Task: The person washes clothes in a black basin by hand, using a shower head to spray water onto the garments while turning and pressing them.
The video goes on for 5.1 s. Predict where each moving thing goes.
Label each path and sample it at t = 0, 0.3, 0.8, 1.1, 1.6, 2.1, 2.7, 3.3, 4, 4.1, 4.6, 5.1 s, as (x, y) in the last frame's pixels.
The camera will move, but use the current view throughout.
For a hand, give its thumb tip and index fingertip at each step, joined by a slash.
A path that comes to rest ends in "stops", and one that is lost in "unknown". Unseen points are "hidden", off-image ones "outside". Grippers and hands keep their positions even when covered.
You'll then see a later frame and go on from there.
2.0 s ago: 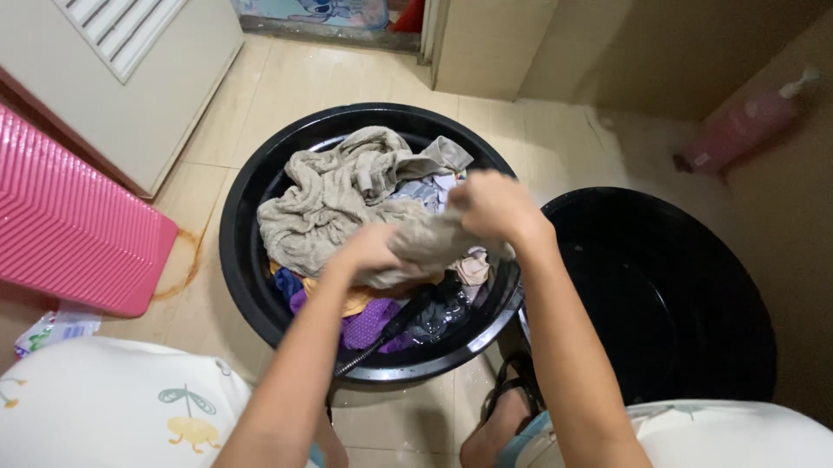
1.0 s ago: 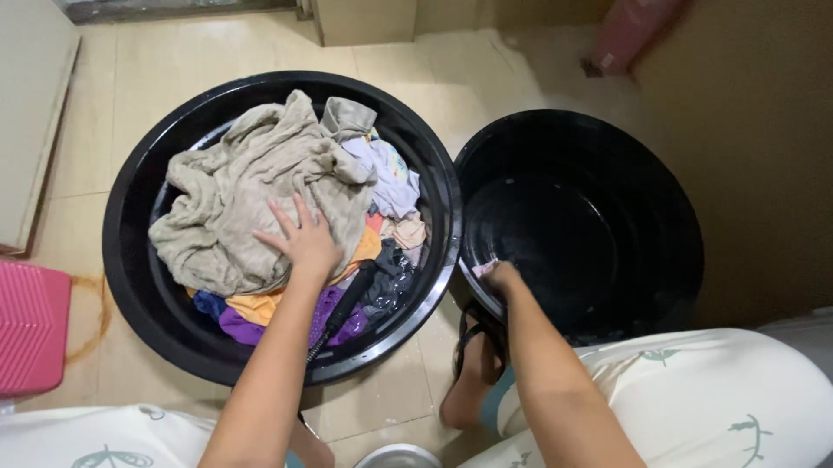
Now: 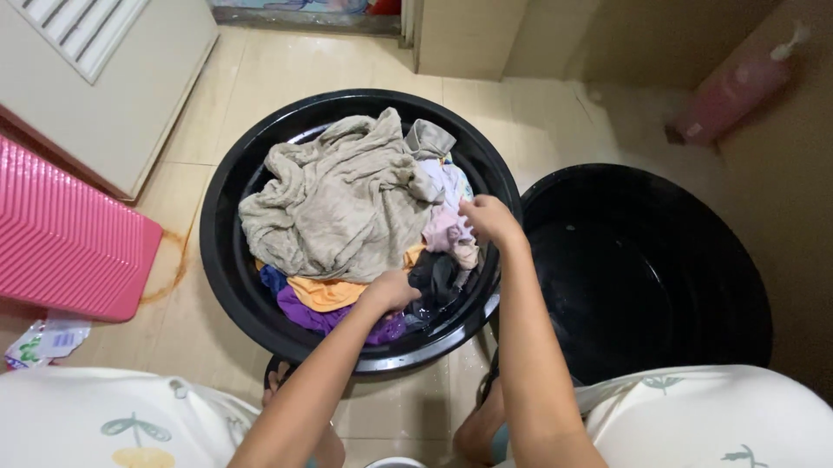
black shower head: (427, 277) (430, 220) (508, 201) (530, 210) (471, 185) (497, 196) (537, 226) (482, 185) (520, 195) (523, 194) (507, 167) (519, 158)
small pale pink garment: (445, 229) (462, 248) stops
left hand: (417, 294)/(401, 297) (416, 257)/(401, 252) (484, 247)/(475, 242) (498, 258)/(485, 264) (467, 237)/(462, 239) (480, 252)/(472, 260) (502, 278)/(495, 282) (470, 227)/(471, 245) (497, 245)/(489, 243) (502, 243)/(494, 237) (493, 221)/(484, 221) (515, 215)/(501, 216)
right hand: (459, 204)/(461, 216) (461, 199)/(454, 205) (531, 199)/(522, 187) (555, 205)/(542, 192) (485, 213)/(476, 216) (528, 202)/(527, 220) (556, 208)/(547, 197) (484, 211)/(471, 217) (558, 217)/(538, 205) (564, 215)/(548, 199) (534, 217)/(540, 197) (558, 210)/(560, 193)

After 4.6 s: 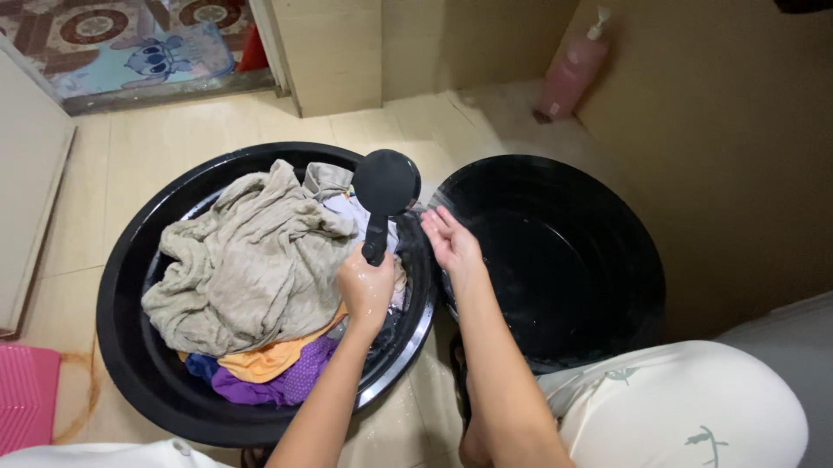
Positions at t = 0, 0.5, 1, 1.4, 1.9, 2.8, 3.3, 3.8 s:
black shower head: (384, 195) (390, 185) (438, 194) (507, 234) (496, 270) (414, 223) (428, 222) (437, 208)
left hand: (384, 249)/(378, 251) (400, 239)/(389, 243) (443, 252)/(434, 261) (481, 287)/(474, 280) (460, 308)/(459, 297) (412, 267)/(414, 273) (436, 262)/(429, 271) (446, 250)/(440, 255)
right hand: (437, 229)/(438, 208) (454, 216)/(452, 200) (526, 222)/(515, 206) (580, 275)/(577, 257) (528, 290)/(521, 273) (419, 247)/(413, 253) (524, 227)/(508, 218) (622, 309)/(655, 310)

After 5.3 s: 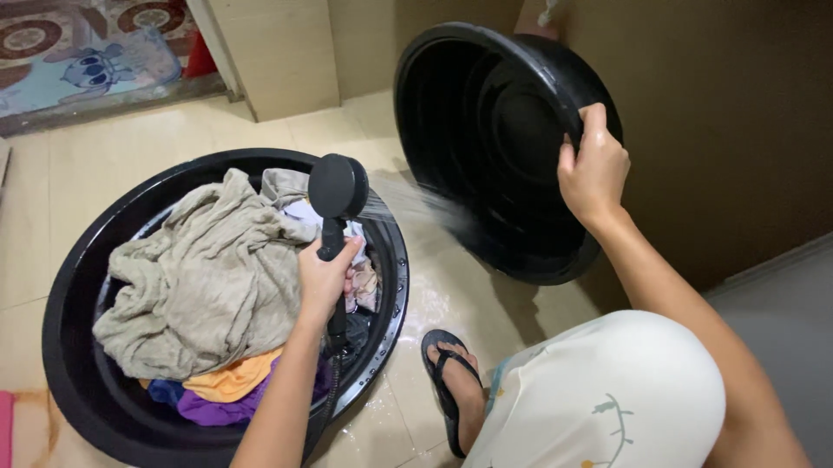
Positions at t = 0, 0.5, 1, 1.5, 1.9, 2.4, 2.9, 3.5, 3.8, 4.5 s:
grey-beige garment: (208, 277) (208, 277) (208, 277) (208, 277) (208, 277) (208, 277) (230, 290) (213, 280) stops
black shower head: (336, 200) (330, 198) (297, 190) (305, 222) (323, 246) (268, 238) (162, 259) (150, 255) (150, 256) (82, 293)
smaller black plastic basin: (508, 149) (510, 146) (513, 130) (526, 161) (508, 205) (492, 203) stops
left hand: (358, 240)/(356, 244) (352, 238)/(350, 243) (320, 231)/(311, 240) (321, 261)/(310, 266) (333, 281)/(319, 280) (284, 266)/(270, 273) (192, 300)/(157, 285) (177, 316)/(136, 319) (170, 322)/(190, 342) (125, 371)/(126, 376)
right hand: (570, 135)/(580, 122) (573, 131)/(586, 118) (600, 119)/(611, 111) (608, 193)/(621, 179) (589, 252)/(593, 247) (477, 199)/(470, 201) (217, 257)/(240, 262) (148, 306)/(159, 316) (138, 327)/(159, 321) (129, 368)/(135, 350)

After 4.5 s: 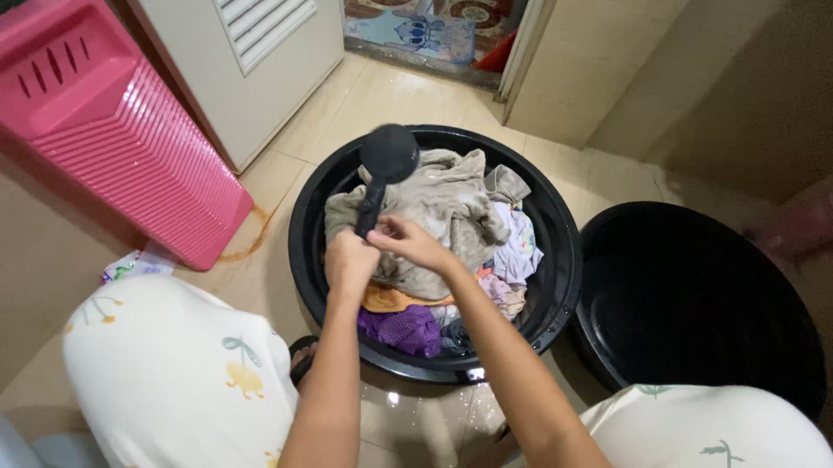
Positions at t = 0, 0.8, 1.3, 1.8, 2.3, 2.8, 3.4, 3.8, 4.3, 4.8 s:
grey-beige garment: (423, 214) (417, 226) (448, 229) (452, 238) (458, 238) (453, 237) (455, 237) (456, 236) (441, 232) (428, 231)
black shower head: (384, 169) (417, 187) (451, 183) (474, 197) (474, 178) (456, 175) (466, 180) (475, 191) (514, 194) (445, 188)
left hand: (372, 235)/(363, 238) (387, 251)/(377, 247) (416, 249)/(409, 247) (431, 258)/(426, 255) (441, 250)/(430, 248) (432, 247)/(419, 246) (427, 250)/(422, 246) (436, 254)/(428, 251) (437, 239)/(435, 241) (382, 212)/(372, 202)
right hand: (375, 235)/(375, 226) (410, 243)/(417, 211) (514, 263)/(545, 273) (434, 308)/(482, 276) (436, 307)/(483, 274) (448, 307)/(482, 270) (452, 307)/(484, 272) (459, 263)/(460, 270) (483, 225)/(479, 223) (436, 225)/(441, 237)

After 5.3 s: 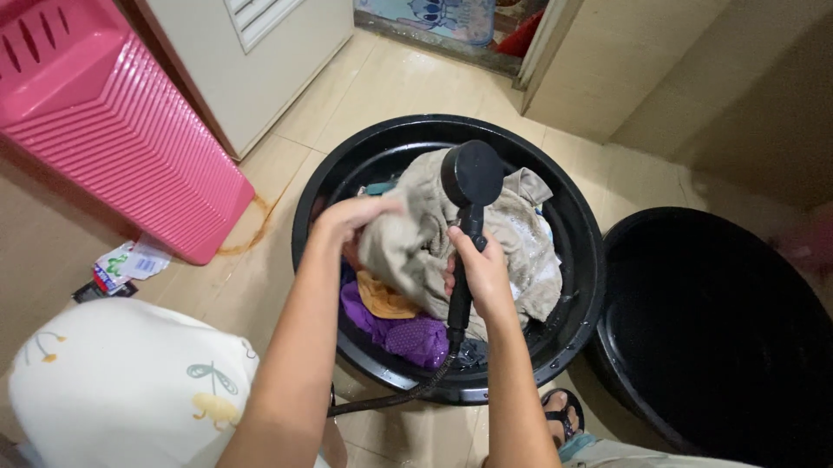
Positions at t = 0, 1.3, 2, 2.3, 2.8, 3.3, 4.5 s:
grey-beige garment: (436, 237) (429, 244) (431, 248) (427, 237) (422, 247) (411, 257) (437, 252)
black shower head: (471, 190) (488, 186) (469, 195) (492, 183) (457, 183) (411, 197) (520, 181)
left hand: (402, 210)/(399, 220) (333, 197)/(323, 192) (381, 217)/(371, 218) (352, 134)/(353, 142) (331, 209)/(345, 205) (333, 208)/(347, 207) (410, 218)/(407, 199)
right hand: (452, 231)/(454, 238) (465, 225)/(467, 235) (450, 239)/(456, 249) (467, 223)/(470, 235) (440, 232)/(447, 242) (405, 251)/(413, 252) (494, 227)/(496, 234)

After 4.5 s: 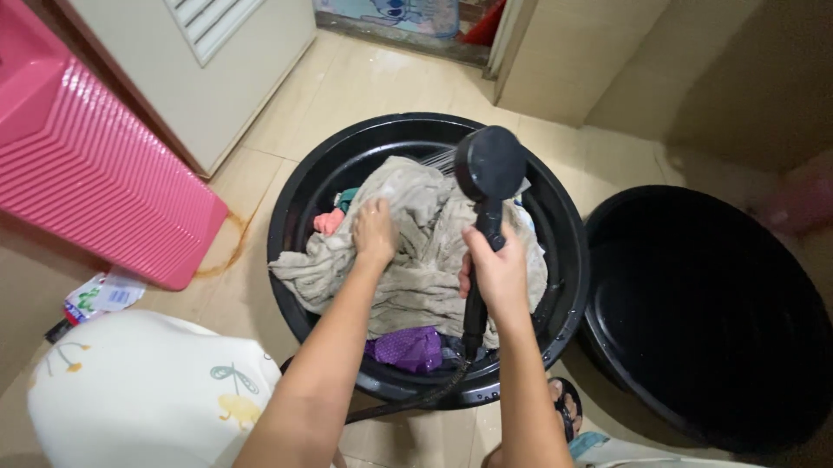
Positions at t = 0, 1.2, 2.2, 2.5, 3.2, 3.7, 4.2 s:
grey-beige garment: (419, 254) (405, 254) (403, 254) (409, 257) (399, 250) (400, 250) (412, 252)
black shower head: (489, 179) (399, 195) (518, 187) (489, 186) (471, 195) (428, 206) (491, 173)
left hand: (389, 221)/(384, 202) (305, 214)/(312, 205) (323, 188)/(310, 188) (382, 253)/(374, 210) (434, 280)/(431, 243) (432, 279)/(432, 241) (351, 190)/(370, 190)
right hand: (467, 228)/(471, 235) (400, 261)/(406, 263) (490, 237)/(492, 243) (470, 245)/(472, 248) (458, 251)/(468, 259) (434, 270)/(434, 269) (473, 242)/(478, 241)

